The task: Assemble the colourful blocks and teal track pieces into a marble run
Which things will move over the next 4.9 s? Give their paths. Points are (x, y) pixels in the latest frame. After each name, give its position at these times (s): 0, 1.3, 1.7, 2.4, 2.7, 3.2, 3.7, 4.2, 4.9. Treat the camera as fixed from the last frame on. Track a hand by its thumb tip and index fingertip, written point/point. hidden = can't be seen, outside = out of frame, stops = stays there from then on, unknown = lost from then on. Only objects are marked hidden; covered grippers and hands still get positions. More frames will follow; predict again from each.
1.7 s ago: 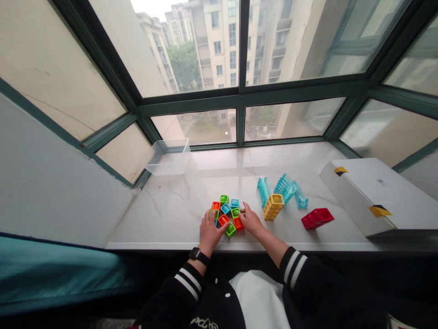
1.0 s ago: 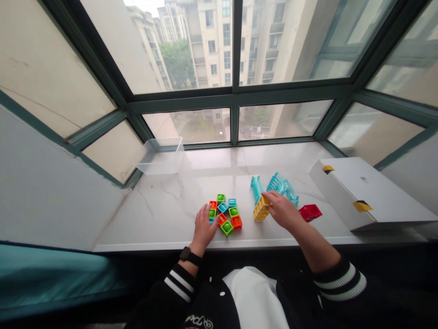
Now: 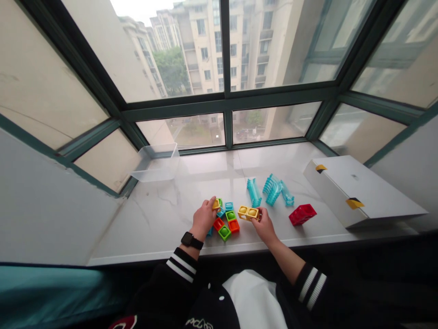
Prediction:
yellow block: (216, 204) hidden (199, 217) (199, 217) (199, 217) (199, 217) (199, 217) (199, 217) hidden
yellow block: (243, 211) (217, 212) stops
yellow block: (253, 213) (237, 212) (214, 227) (212, 238) stops
yellow block: hidden (247, 218) (242, 213) (228, 199) stops
red block: (295, 218) (295, 218) (295, 218) (295, 218) (295, 218) (290, 220) (219, 226) (217, 225) (210, 222)
red block: (302, 215) (302, 215) (302, 215) (302, 215) (302, 215) (296, 214) (222, 220) stops
red block: (310, 212) (310, 212) (310, 212) (310, 212) (310, 212) (279, 214) (248, 216) (239, 215) (240, 212)
left hand: (215, 209)/(215, 198) (219, 220)/(217, 204) (215, 233)/(217, 221) (211, 242)/(211, 223) (211, 242)/(212, 223) (214, 234)/(211, 220) (223, 228)/(220, 215) (218, 230)/(219, 215) (211, 225)/(211, 207)
right hand: (252, 217)/(256, 210) (242, 220)/(241, 209) (238, 218)/(237, 206) (227, 201)/(224, 195) (236, 198)/(231, 188) (293, 214)/(295, 205) (242, 221)/(245, 210) (239, 222)/(232, 208) (227, 226)/(222, 216)

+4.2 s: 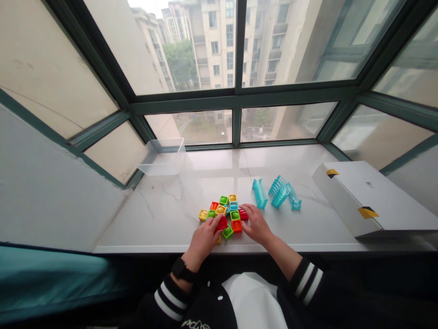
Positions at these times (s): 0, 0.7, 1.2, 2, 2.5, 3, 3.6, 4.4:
yellow block: (203, 215) hidden hidden (195, 215) (190, 211) (184, 207) stops
yellow block: (221, 210) (221, 210) (221, 210) (213, 217) (205, 218) (194, 217) stops
yellow block: (215, 236) (215, 236) (215, 236) (207, 236) (197, 232) (187, 231) stops
yellow block: (233, 198) (233, 198) (233, 198) (233, 198) (224, 199) (218, 203) stops
red block: (220, 224) (213, 220) (209, 219) (203, 218) (195, 220) (184, 218) stops
red block: (224, 221) (226, 219) (230, 206) (222, 209) (214, 208) (204, 209) stops
red block: (243, 215) (244, 212) (239, 214) (233, 215) (225, 214) (215, 216) stops
cluster of green, orange and blue blocks: (226, 216) (226, 216) (226, 216) (217, 218) (210, 218) (201, 218) stops
bunch of straight teal tracks: (259, 193) (259, 193) (259, 193) (259, 193) (259, 193) (259, 193) (257, 190) (239, 213)
left hand: (221, 229)/(223, 213) (214, 223)/(215, 205) (220, 220)/(219, 205) (212, 237)/(196, 219) (202, 236)/(190, 219) (198, 237)/(176, 220) (214, 238)/(213, 224) (241, 217)/(236, 208)
right hand: (242, 222)/(236, 208) (230, 226)/(226, 215) (234, 211)/(234, 203) (230, 221)/(229, 204) (225, 220)/(223, 203) (223, 224)/(218, 207) (254, 199)/(259, 184) (243, 226)/(240, 207)

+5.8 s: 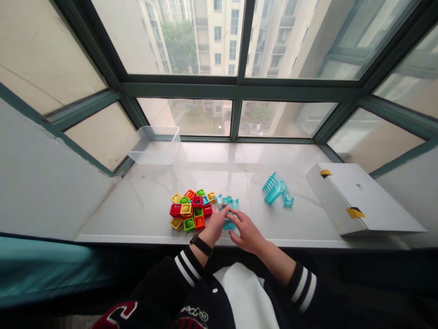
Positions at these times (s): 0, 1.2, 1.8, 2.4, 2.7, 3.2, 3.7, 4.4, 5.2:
bunch of straight teal tracks: (229, 208) (234, 219) stops
bunch of curved teal tracks: (274, 188) (265, 186) (232, 205) (234, 207) (234, 206) (235, 207) (236, 205) (236, 207) (238, 209)
wavy teal track piece: (287, 196) (287, 196) (287, 196) (287, 196) (287, 196) (287, 196) (287, 196) (287, 196) (282, 188)
left hand: (230, 204)/(229, 203) (268, 182)/(259, 181) (231, 208)/(225, 199) (227, 209)/(223, 200) (231, 210)/(224, 198) (232, 212)/(227, 196) (236, 214)/(225, 192) (233, 215)/(229, 205) (235, 218)/(225, 203)

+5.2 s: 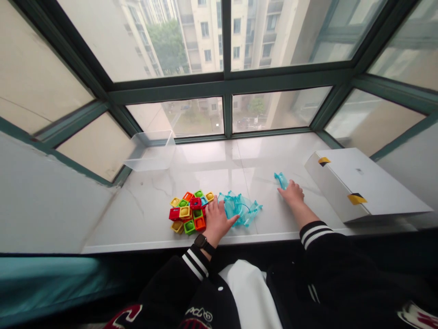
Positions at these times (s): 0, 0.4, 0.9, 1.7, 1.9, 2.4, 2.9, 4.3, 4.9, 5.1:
wavy teal track piece: (281, 181) (262, 183) (238, 205) (253, 193) (255, 195) (247, 205) (245, 201) hidden hidden hidden
left hand: (236, 215)/(225, 201) (224, 213)/(222, 197) (220, 209)/(214, 193) (226, 209)/(217, 191) (231, 213)/(222, 196) (232, 218)/(229, 201) (235, 218)/(227, 197) (234, 225)/(229, 203) (211, 217)/(213, 205) (201, 220)/(209, 210)
right hand: (280, 187)/(288, 181) (262, 193)/(265, 186) (240, 212)/(244, 207) (254, 202)/(259, 199) (258, 202)/(263, 199) (247, 210)/(250, 206) (247, 204)/(247, 196) (243, 211)/(243, 196) (257, 213)/(258, 198) (257, 214)/(258, 201)

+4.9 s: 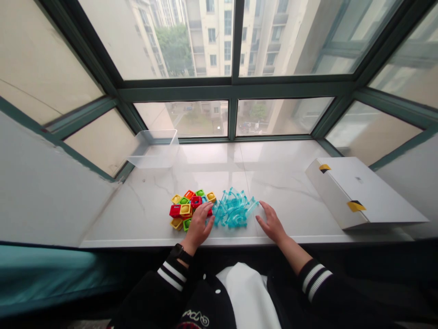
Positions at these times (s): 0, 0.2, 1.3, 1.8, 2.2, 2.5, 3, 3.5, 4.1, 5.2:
teal track piece: hidden hidden hidden hidden hidden hidden hidden hidden (249, 203) (239, 197)
left hand: (212, 217)/(215, 205) (201, 220)/(210, 211) (209, 226)/(210, 218) (215, 225)/(214, 215) (217, 225)/(215, 213) (217, 227)/(212, 212) (220, 226)/(216, 237) stops
right hand: (257, 216)/(259, 201) (257, 217)/(259, 204) (252, 222)/(250, 208) (252, 223)/(250, 209) (251, 226)/(247, 212) (252, 225)/(248, 211) (263, 215)/(262, 210) (263, 215)/(261, 212) (257, 204)/(254, 197) (247, 203)/(240, 195)

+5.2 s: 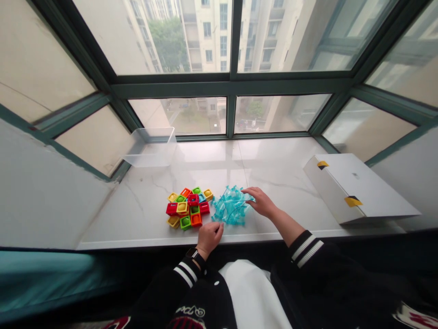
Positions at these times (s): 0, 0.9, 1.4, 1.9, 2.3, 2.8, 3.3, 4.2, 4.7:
teal track piece: (239, 195) (239, 206) (240, 205) (240, 209) (242, 209) (241, 209) (242, 208) (287, 188) (286, 188)
left hand: (222, 224)/(219, 235) (225, 212)/(226, 205) (225, 208)/(225, 204) (226, 211)/(226, 206) (229, 212)/(228, 207) (228, 211)/(227, 208) (222, 206)/(225, 203) (211, 214)/(213, 211) (213, 215)/(215, 212)
right hand: (247, 200)/(240, 192) (253, 212)/(249, 203) (255, 209)/(256, 195) (259, 206)/(255, 205) (260, 205)/(259, 208) (258, 214)/(256, 202) (259, 216)/(257, 207) (287, 197)/(294, 197) (287, 199)/(295, 197)

